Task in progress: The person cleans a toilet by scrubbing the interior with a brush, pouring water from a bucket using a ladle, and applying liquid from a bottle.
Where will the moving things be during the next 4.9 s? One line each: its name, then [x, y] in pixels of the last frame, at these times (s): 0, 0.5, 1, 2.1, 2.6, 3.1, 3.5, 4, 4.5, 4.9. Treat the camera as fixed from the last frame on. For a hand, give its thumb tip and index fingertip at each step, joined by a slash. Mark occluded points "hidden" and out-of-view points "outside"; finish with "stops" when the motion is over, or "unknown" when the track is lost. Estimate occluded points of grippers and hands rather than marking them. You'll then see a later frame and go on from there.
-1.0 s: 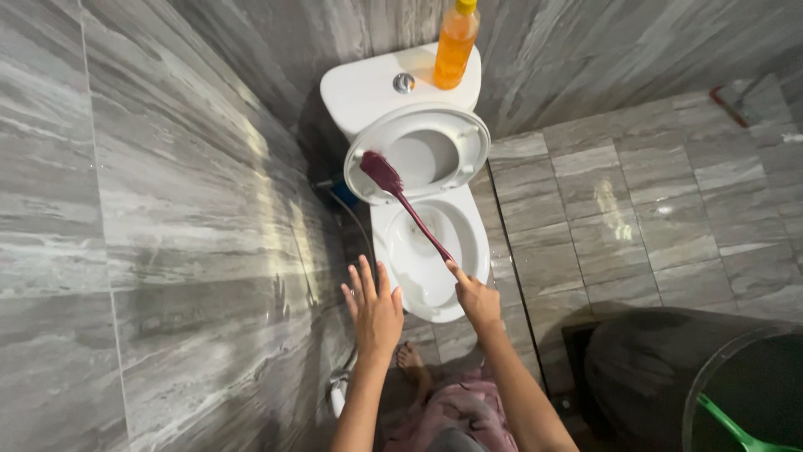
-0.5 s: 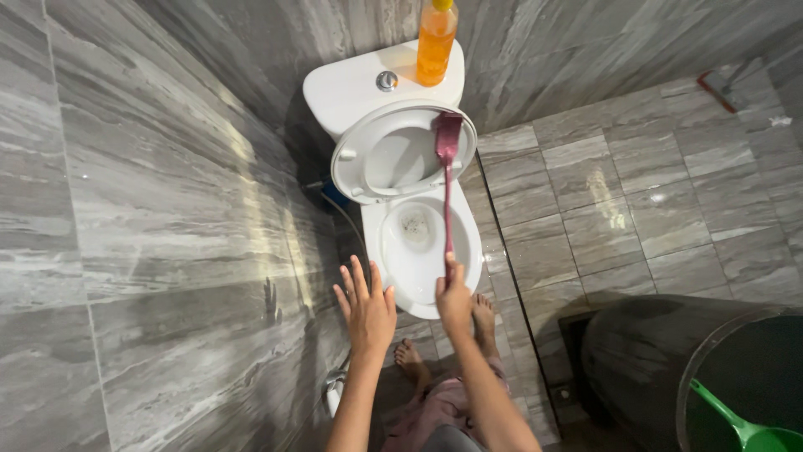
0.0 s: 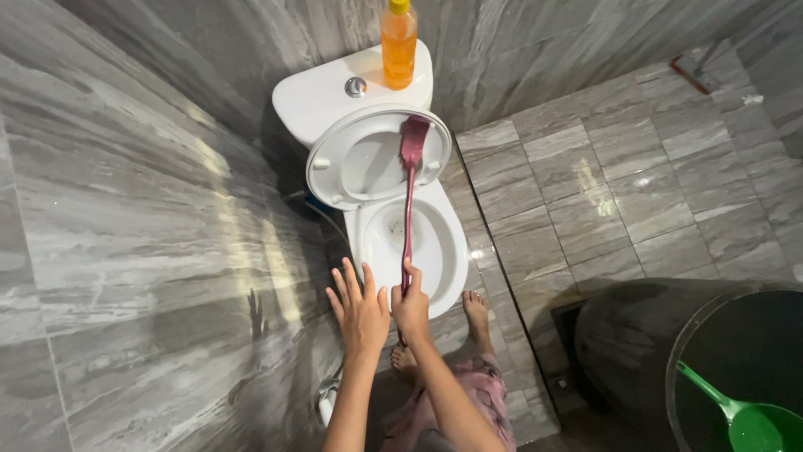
maroon toilet brush: [409, 213] [399, 212] [420, 222] [415, 225] [419, 238] [418, 242] [402, 240] [383, 260] [383, 265] [366, 267]
left hand: [385, 288]/[363, 263] [376, 288]/[354, 264] [370, 290]/[349, 267] [350, 299]/[329, 278] [354, 301]/[335, 279] [362, 303]/[345, 281] [354, 312]/[337, 291] [340, 318]/[323, 299] [339, 325]/[321, 305] [342, 325]/[324, 305]
right hand: [398, 288]/[410, 262] [401, 290]/[410, 265] [401, 283]/[416, 259] [398, 290]/[414, 267] [398, 283]/[414, 263] [399, 278]/[413, 262] [385, 264]/[399, 254] [370, 290]/[382, 276] [373, 296]/[383, 280] [359, 299]/[369, 278]

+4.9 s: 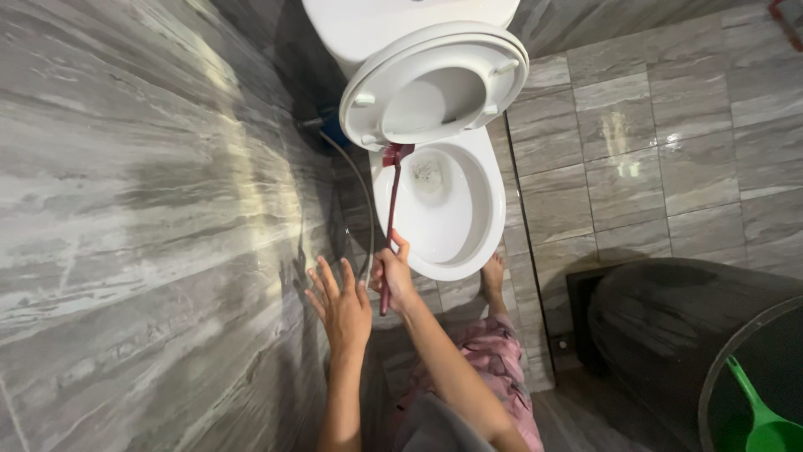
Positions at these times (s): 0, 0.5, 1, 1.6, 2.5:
maroon toilet brush: [390, 220] [402, 215] [390, 197] [389, 188] [367, 188]
right hand: [380, 255]/[391, 232] [411, 236]/[419, 245] [386, 207]/[395, 223] [389, 202]/[398, 214] [354, 197]/[366, 214]

